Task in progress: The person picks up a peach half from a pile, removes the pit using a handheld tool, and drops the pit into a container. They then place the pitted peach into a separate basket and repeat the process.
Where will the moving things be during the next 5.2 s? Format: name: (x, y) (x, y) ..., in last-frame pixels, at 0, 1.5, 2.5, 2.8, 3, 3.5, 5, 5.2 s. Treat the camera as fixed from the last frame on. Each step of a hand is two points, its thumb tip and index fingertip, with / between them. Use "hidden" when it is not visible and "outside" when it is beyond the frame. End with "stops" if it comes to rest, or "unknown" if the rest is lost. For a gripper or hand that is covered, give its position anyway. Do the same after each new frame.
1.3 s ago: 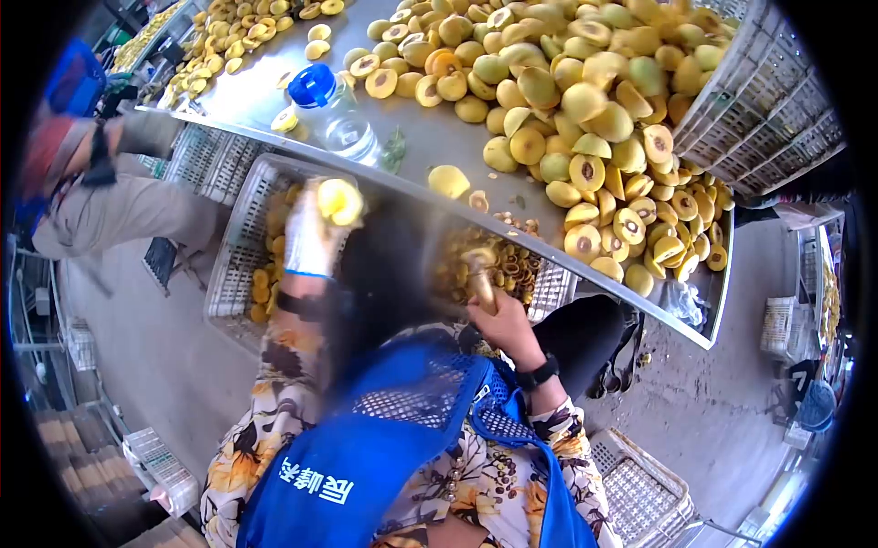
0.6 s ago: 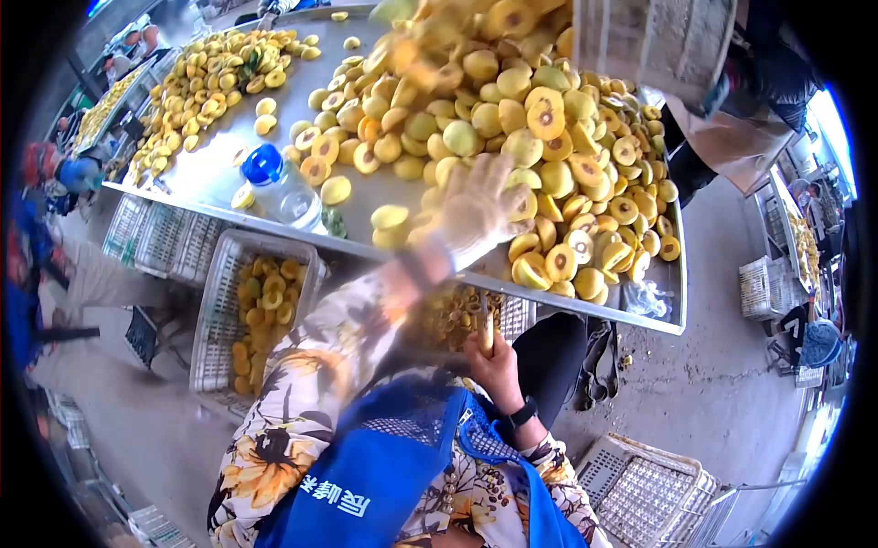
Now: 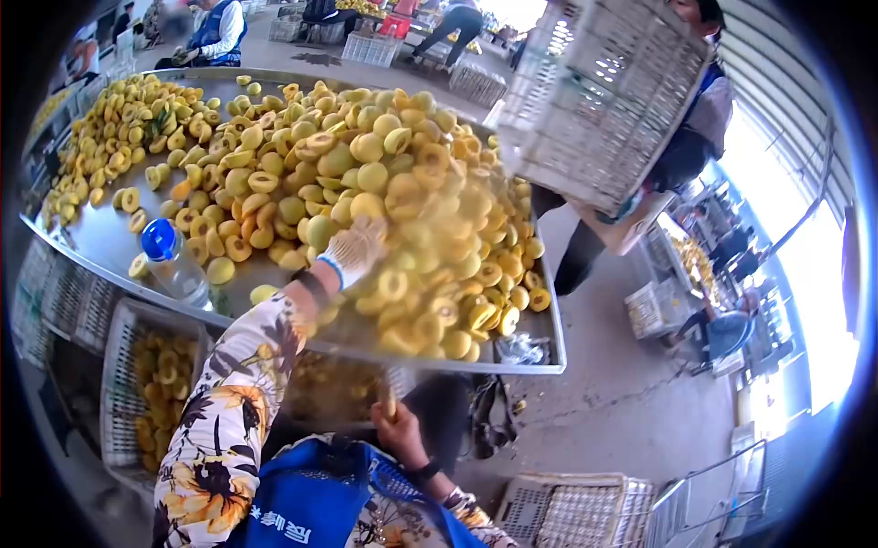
wooden-handled pitting tool: (388, 400) hidden (339, 364) (328, 375) (329, 376) (328, 381) (313, 385) (313, 389)
yellow peach half: (368, 210) (315, 365) (320, 352) (312, 350) (316, 353) (320, 356) (308, 356) (315, 362)
left hand: (373, 251)/(373, 248) (315, 358)/(317, 337) (311, 356)/(305, 322) (303, 348)/(298, 324) (314, 354)/(310, 329) (319, 353)/(319, 341) (309, 327)/(312, 339) (315, 337)/(319, 347)
right hand: (374, 408)/(376, 408) (318, 393)/(321, 383) (325, 367)/(336, 356) (326, 398)/(333, 383) (329, 398)/(337, 384) (324, 406)/(331, 398) (301, 405)/(302, 402) (303, 409)/(303, 406)

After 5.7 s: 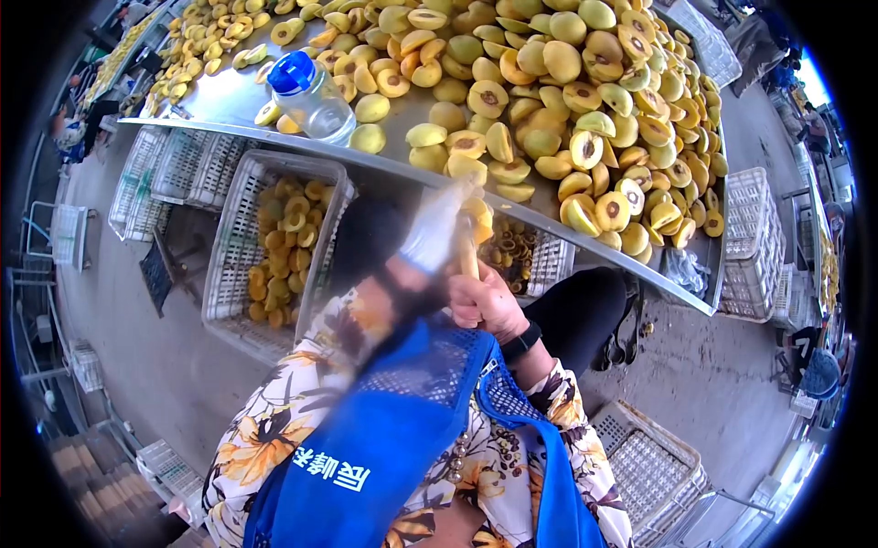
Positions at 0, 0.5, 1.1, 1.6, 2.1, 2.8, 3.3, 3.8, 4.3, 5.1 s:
wooden-handled pitting tool: (468, 252) (454, 253) (460, 260) (487, 231) (476, 211) (460, 240) (461, 257) (464, 261) (459, 258) (480, 200)
yellow peach half: (475, 219) (459, 220) (363, 137) hidden hidden hidden hidden hidden hidden hidden
yellow peach half: (427, 134) (427, 134) (427, 134) (430, 134) (469, 180) (460, 207) (469, 222) (419, 193) hidden hidden
yellow peach half: (428, 158) (428, 158) (428, 158) (428, 158) (428, 158) (428, 158) (428, 158) (428, 158) (423, 154) (450, 217)
left hand: (470, 179)/(477, 192) (472, 197)/(470, 199) (377, 136)/(356, 131) (411, 106)/(428, 109) (463, 184)/(460, 163) (451, 176)/(461, 189) (477, 208)/(478, 197) (393, 159)/(413, 162) (432, 155)/(427, 149) (436, 157)/(467, 188)
right hand: (452, 279)/(451, 271) (436, 289)/(432, 279) (453, 279)/(457, 277) (470, 256)/(482, 250) (469, 247)/(484, 238) (446, 265)/(457, 258) (445, 281)/(449, 276) (449, 288)/(450, 278) (453, 284)/(457, 276) (463, 221)/(474, 197)

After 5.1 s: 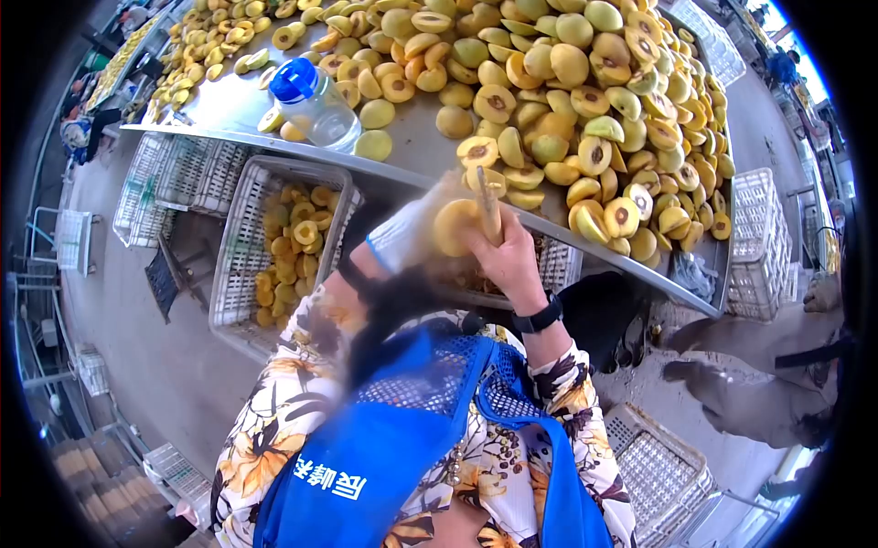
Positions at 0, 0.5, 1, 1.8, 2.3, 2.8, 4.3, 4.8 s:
wooden-handled pitting tool: (488, 210) (500, 233) (491, 243) (470, 259) (466, 258) (468, 263) (471, 259) (515, 242)
yellow peach half: (458, 226) (472, 237) (460, 211) (466, 225) (468, 223) (477, 235) hidden hidden
left hand: (444, 166)/(476, 197) (494, 219)/(493, 204) (470, 200)/(468, 193) (470, 197)/(480, 207) (467, 194)/(470, 203) (471, 204)/(483, 219) (341, 170)/(333, 173) (483, 145)/(485, 138)
right hand: (472, 231)/(483, 206) (483, 245)/(501, 219) (481, 259)/(491, 243) (464, 278)/(475, 270) (452, 281)/(452, 279) (451, 293)/(451, 285) (457, 280)/(462, 274) (504, 255)/(508, 246)

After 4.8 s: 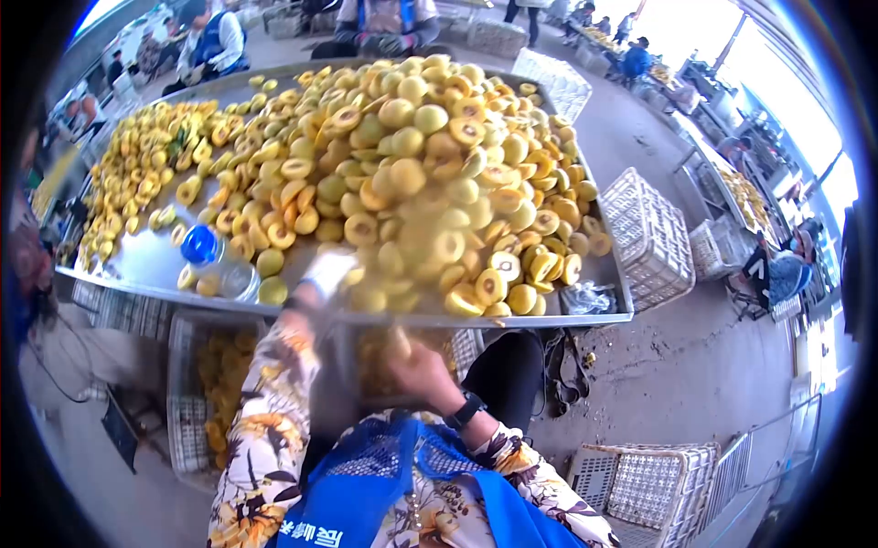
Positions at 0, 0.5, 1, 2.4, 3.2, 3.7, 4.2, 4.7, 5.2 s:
wooden-handled pitting tool: (399, 340) (390, 340) (381, 341) hidden (374, 358) (366, 360) (370, 364) (401, 366) (432, 339)
yellow peach half: (353, 273) (377, 319) (347, 326) (368, 337) (370, 334) (355, 335) (347, 332) hidden hidden
left hand: (359, 269)/(360, 262) (365, 316)/(371, 296) (330, 298)/(347, 300) (358, 302)/(364, 313) (352, 301)/(364, 311) (338, 301)/(359, 310) (338, 305)/(347, 313) (273, 315)/(261, 317) (370, 284)/(359, 281)
right hand: (392, 353)/(396, 345) (390, 316)/(384, 309) (377, 358)/(387, 346) (369, 380)/(377, 372) (372, 385)/(368, 377) (360, 387)/(358, 381) (368, 394)/(359, 383) (399, 383)/(402, 378) (415, 356)/(415, 347)

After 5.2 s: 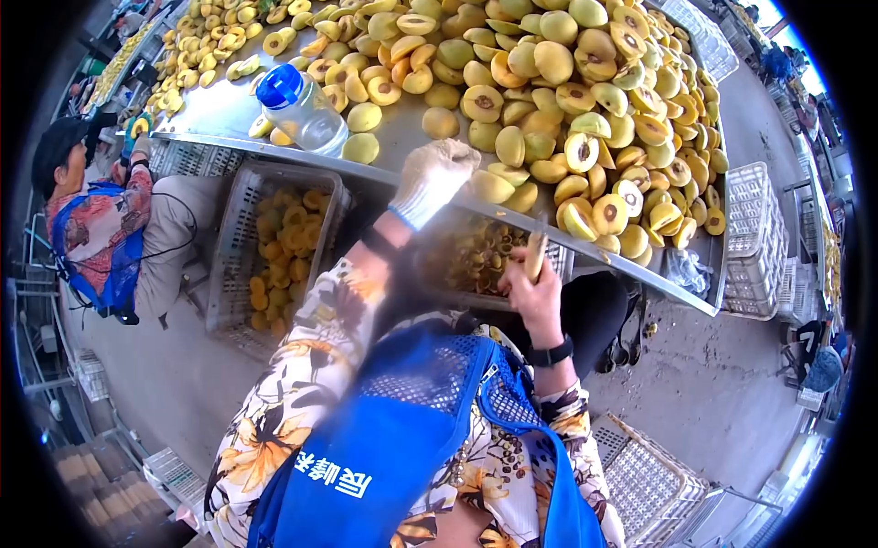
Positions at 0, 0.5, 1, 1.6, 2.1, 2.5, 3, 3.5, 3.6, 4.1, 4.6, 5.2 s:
wooden-handled pitting tool: (535, 249) (559, 233) (507, 212) (518, 213) (461, 242) (467, 243) (471, 260) (456, 262) (452, 264) (455, 271) (451, 271) (462, 256)
yellow peach half: (490, 186) (502, 168) (473, 208) (481, 208) (444, 212) (458, 218) (479, 226) (453, 234) (449, 237) (437, 246) (409, 250) (333, 224)
left hand: (485, 164)/(471, 158) (501, 180)/(498, 152) (457, 187)/(466, 178) (449, 188)/(467, 183) (418, 175)/(446, 187) (449, 189)/(456, 192) (479, 219)/(479, 206) (455, 221)/(455, 202) (445, 214)/(450, 209) (457, 205)/(467, 217) (451, 207)/(462, 211) (336, 188)/(354, 199)
right hand: (510, 263)/(513, 252) (529, 244)/(531, 233) (484, 227)/(481, 220) (483, 220)/(488, 216) (456, 263)/(469, 255) (463, 273)/(474, 266) (461, 280)/(470, 277) (439, 288)/(439, 280) (434, 289)/(435, 282) (440, 290)/(441, 281) (434, 292)/(436, 288) (441, 281)/(445, 277)

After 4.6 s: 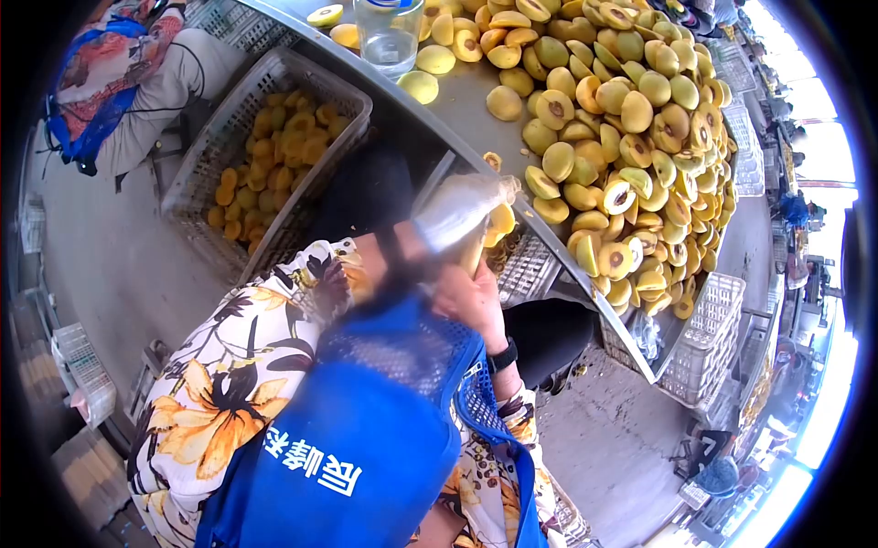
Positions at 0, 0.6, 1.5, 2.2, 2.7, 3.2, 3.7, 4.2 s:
wooden-handled pitting tool: (473, 249) (485, 239) (560, 265) (543, 232) (502, 245) (481, 253) (487, 241) (506, 258)
yellow peach half: (497, 222) (400, 154) hidden hidden hidden hidden hidden hidden
yellow peach half: (542, 182) (542, 182) (551, 180) (496, 209) (512, 212) (503, 222) (504, 213) hidden
left hand: (506, 191)/(510, 198) (394, 114)/(405, 134) (550, 193)/(552, 185) (500, 179)/(513, 189) (519, 187)/(526, 192) (526, 196)/(522, 207) (512, 185)/(511, 184) (382, 87)/(365, 79)
right hand: (448, 264)/(449, 260) (456, 254)/(459, 252) (534, 263)/(539, 254) (518, 242)/(531, 241) (486, 266)/(498, 266) (466, 266)/(472, 257) (470, 266)/(464, 263) (494, 274)/(482, 261)

